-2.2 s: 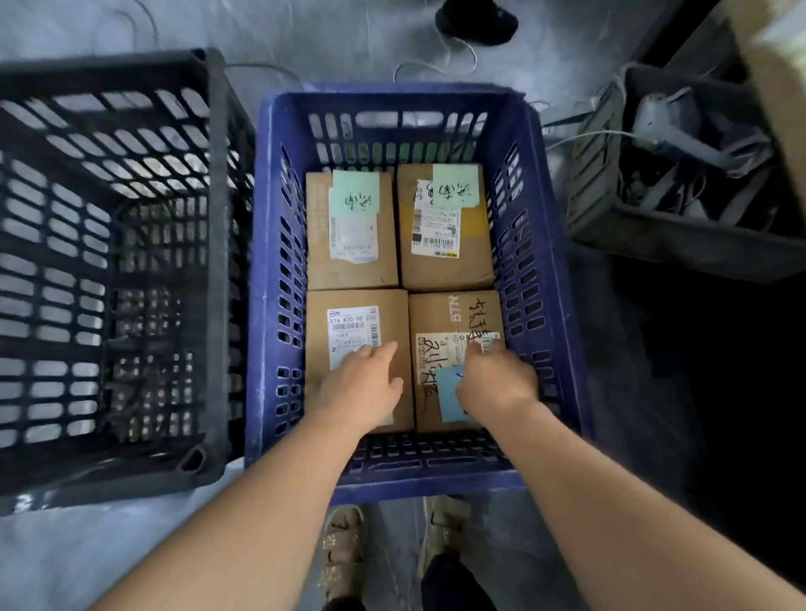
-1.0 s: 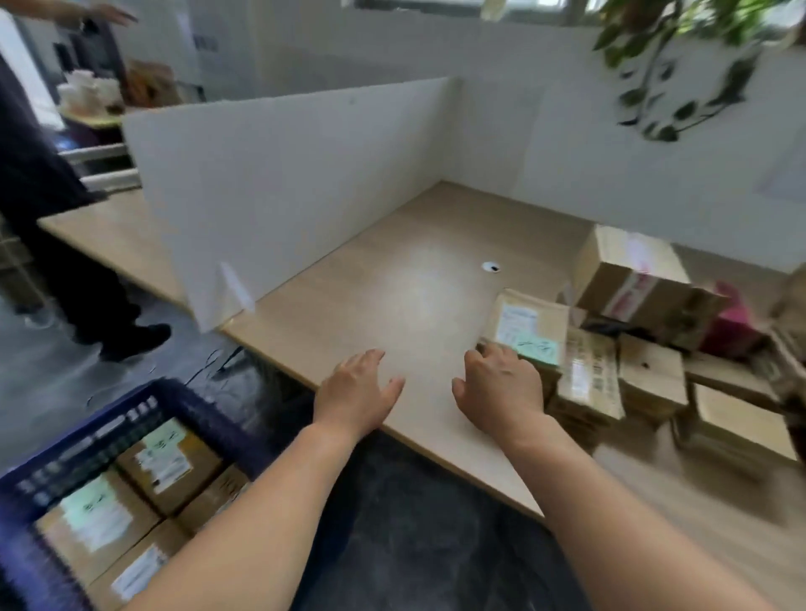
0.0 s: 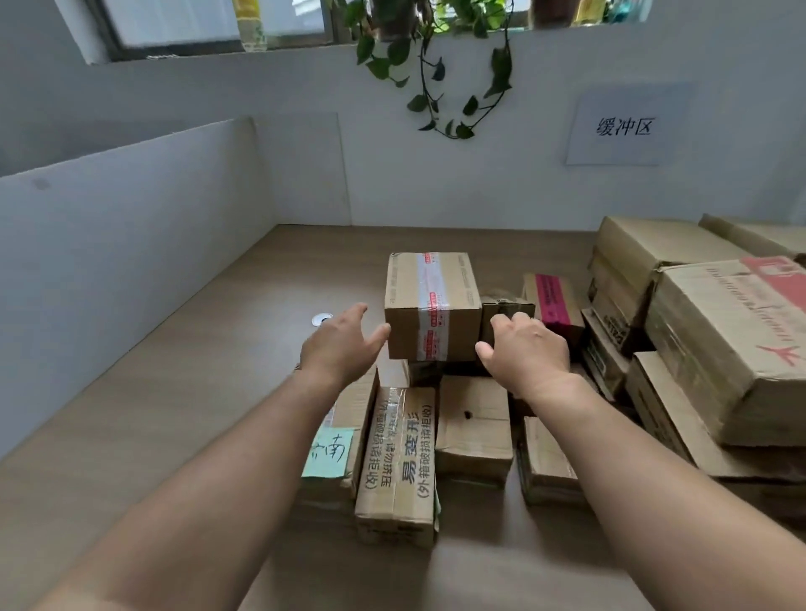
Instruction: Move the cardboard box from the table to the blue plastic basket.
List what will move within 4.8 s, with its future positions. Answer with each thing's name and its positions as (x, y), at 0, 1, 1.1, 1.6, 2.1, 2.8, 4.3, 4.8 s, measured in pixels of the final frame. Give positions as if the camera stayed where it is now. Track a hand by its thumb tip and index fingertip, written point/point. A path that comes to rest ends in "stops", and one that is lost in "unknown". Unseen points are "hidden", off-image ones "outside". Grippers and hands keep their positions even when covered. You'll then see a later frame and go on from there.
cardboard box with white and red tape: (432, 305) (429, 294) (424, 300) (418, 342) (409, 352) (314, 435) outside outside
left hand: (386, 321)/(363, 299) (385, 304)/(379, 266) (381, 304)/(383, 271) (343, 307)/(381, 349) (343, 409)/(361, 364) (209, 553)/(183, 496) outside outside
right hand: (479, 334)/(496, 325) (461, 309)/(476, 272) (469, 310)/(470, 269) (478, 311)/(462, 332) (467, 402)/(454, 345) (383, 496)/(360, 429) outside outside

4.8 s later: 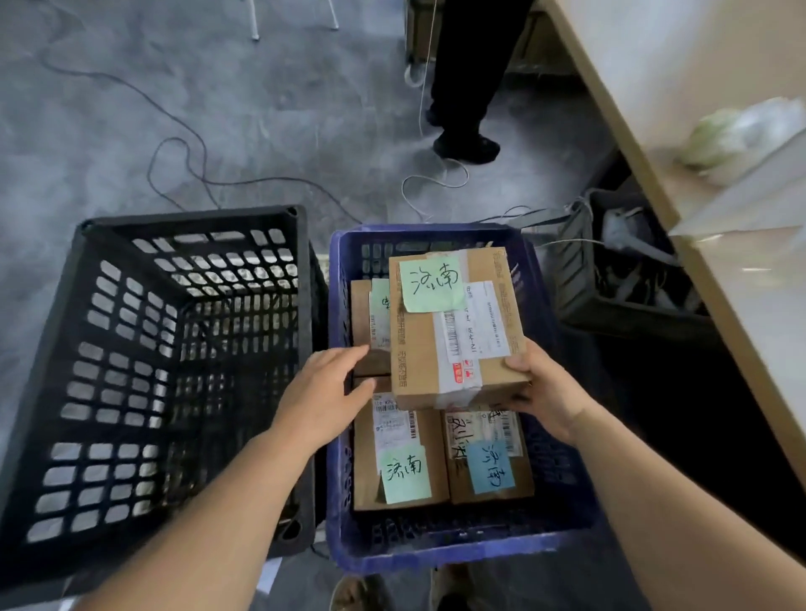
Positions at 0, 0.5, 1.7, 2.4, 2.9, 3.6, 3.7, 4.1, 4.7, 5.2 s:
cardboard box with white and red tape: (456, 326) (395, 301) stops
left hand: (374, 373)/(366, 334) (340, 375)/(339, 338) (482, 483)/(459, 425) outside unknown
right hand: (503, 362)/(491, 334) (424, 318)/(426, 299) (663, 535)/(664, 485) unknown

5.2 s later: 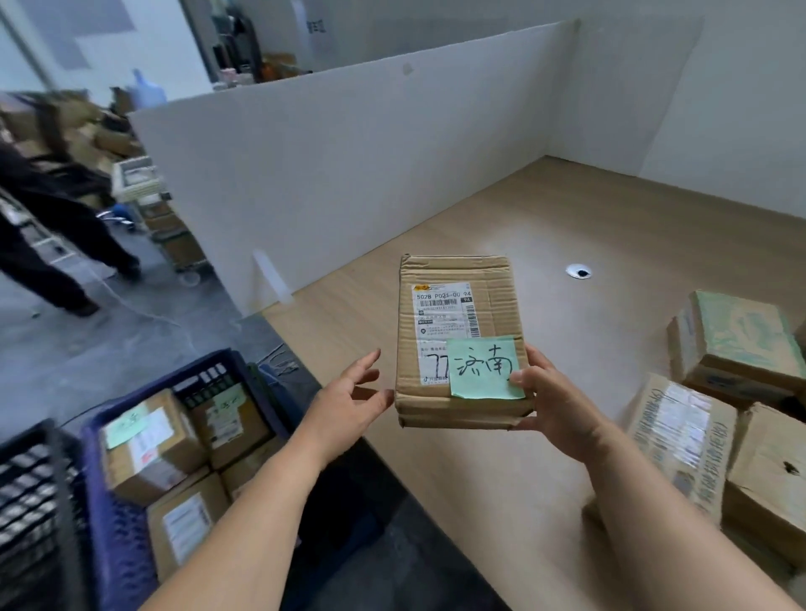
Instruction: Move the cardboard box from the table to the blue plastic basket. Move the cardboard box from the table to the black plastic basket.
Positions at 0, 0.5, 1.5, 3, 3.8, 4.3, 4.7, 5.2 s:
creased cardboard box marked 77: (461, 340) (294, 378) (190, 397) (213, 408) stops
left hand: (395, 390)/(379, 342) (228, 444)/(212, 398) (118, 468)/(110, 437) (177, 438)/(173, 424) (180, 411)/(176, 384) (318, 447)/(313, 398) outside/(547, 518) outside
right hand: (508, 383)/(493, 339) (332, 408)/(327, 370) (200, 403)/(211, 385) (231, 401)/(233, 390) (217, 407)/(235, 397) (373, 449)/(395, 437) outside/(682, 610) outside

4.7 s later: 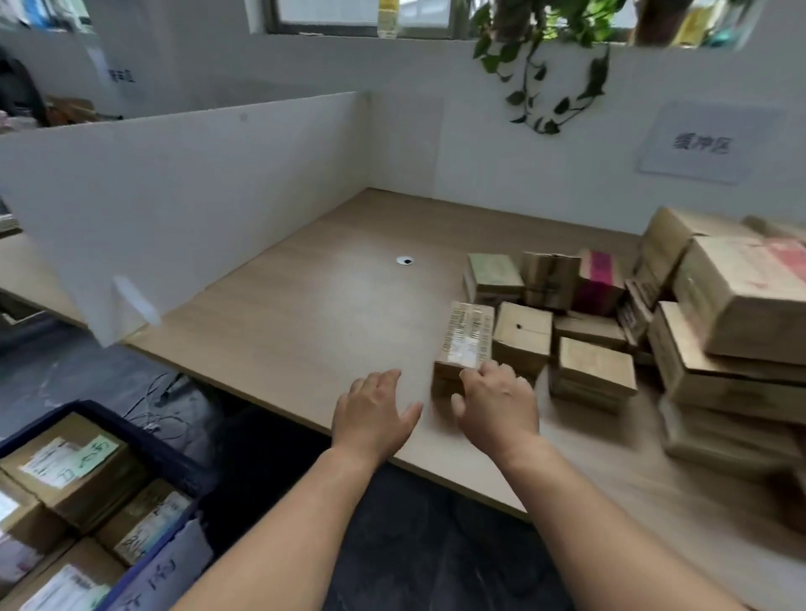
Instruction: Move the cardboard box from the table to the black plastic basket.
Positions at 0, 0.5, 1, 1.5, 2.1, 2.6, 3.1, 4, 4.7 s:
red-printed cardboard box with pink note: (746, 296) (746, 296) (746, 296) (746, 300) (736, 278) (692, 250) (648, 281) (555, 332) (356, 395)
left hand: (420, 394)/(397, 358) (576, 384)/(550, 342) (686, 332)/(659, 290) (762, 289)/(714, 269) (734, 299)/(743, 248) (681, 192)/(675, 244) (667, 252)/(653, 268) (550, 365)/(539, 338) (329, 511)/(285, 458)
right hand: (453, 386)/(463, 372) (610, 382)/(619, 371) (778, 349)/(805, 338) outside outside outside/(775, 280) (776, 282)/(741, 265) (654, 381)/(619, 323) (436, 442)/(410, 376)

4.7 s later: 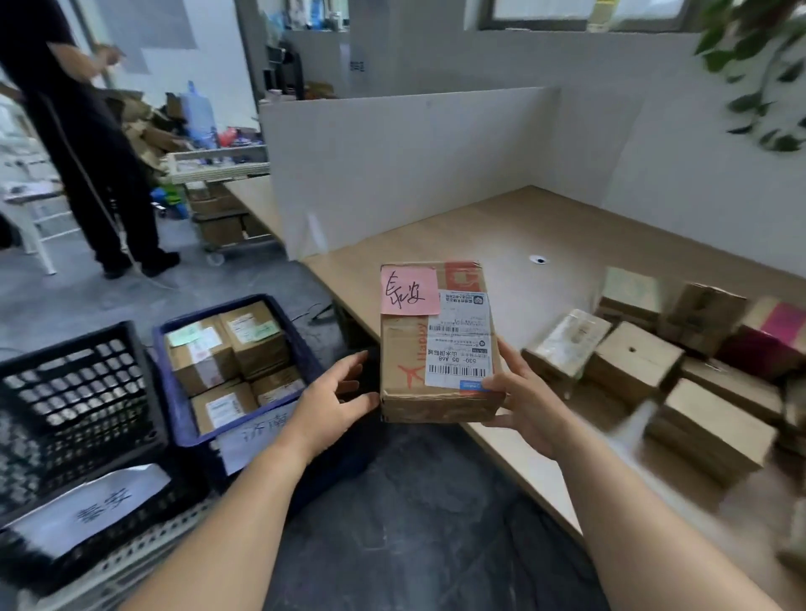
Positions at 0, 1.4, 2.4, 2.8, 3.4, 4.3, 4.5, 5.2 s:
red-printed cardboard box with pink note: (437, 341) (48, 322) (31, 396) (42, 415) (41, 425) (10, 420) (10, 420) hidden
left hand: (381, 395)/(367, 350) (9, 373)/outside outside outside outside (26, 326)/(35, 322) (82, 321)/(95, 314) (352, 395)/(359, 365)
right hand: (478, 384)/(480, 332) (96, 336)/(104, 312) (63, 403)/(84, 387) (68, 425)/(87, 407) (70, 419)/(95, 402) (79, 320)/(100, 322) (127, 316)/(154, 315) (397, 424)/(425, 417)

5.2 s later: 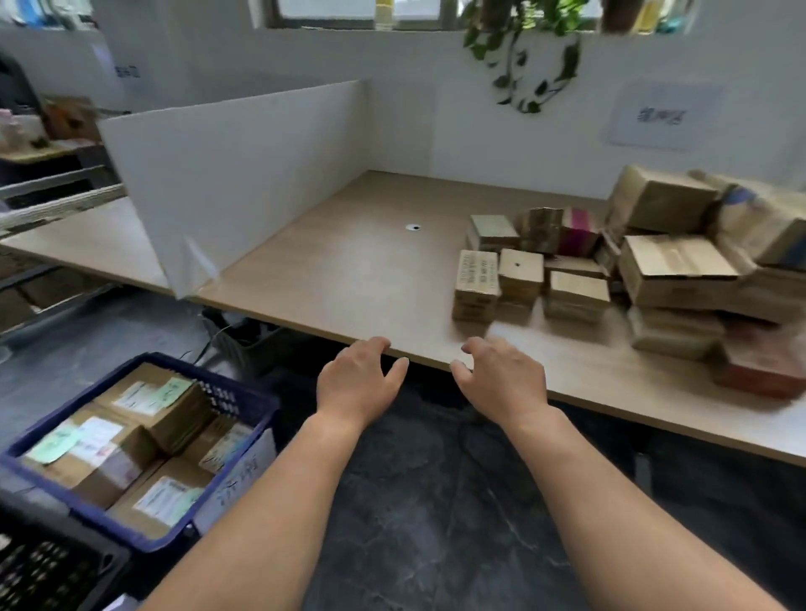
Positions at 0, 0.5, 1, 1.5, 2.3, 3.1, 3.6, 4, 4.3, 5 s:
cardboard box with blue tape: (763, 224) (763, 224) (763, 224) (763, 224) (789, 229) outside (771, 219) (703, 228) (616, 242) (409, 281)
left hand: (405, 352)/(386, 333) (527, 322)/(511, 301) (624, 262)/(611, 247) (779, 225)/(752, 211) (796, 202)/(767, 215) outside/(799, 194) (753, 225)/(759, 200) (715, 226)/(671, 215) (592, 263)/(575, 237) (393, 328)/(362, 303)
right hand: (455, 352)/(462, 342) (571, 328)/(577, 321) (668, 275)/(676, 278) outside outside outside outside (760, 252)/(737, 224) (682, 259)/(647, 233) (460, 292)/(437, 268)

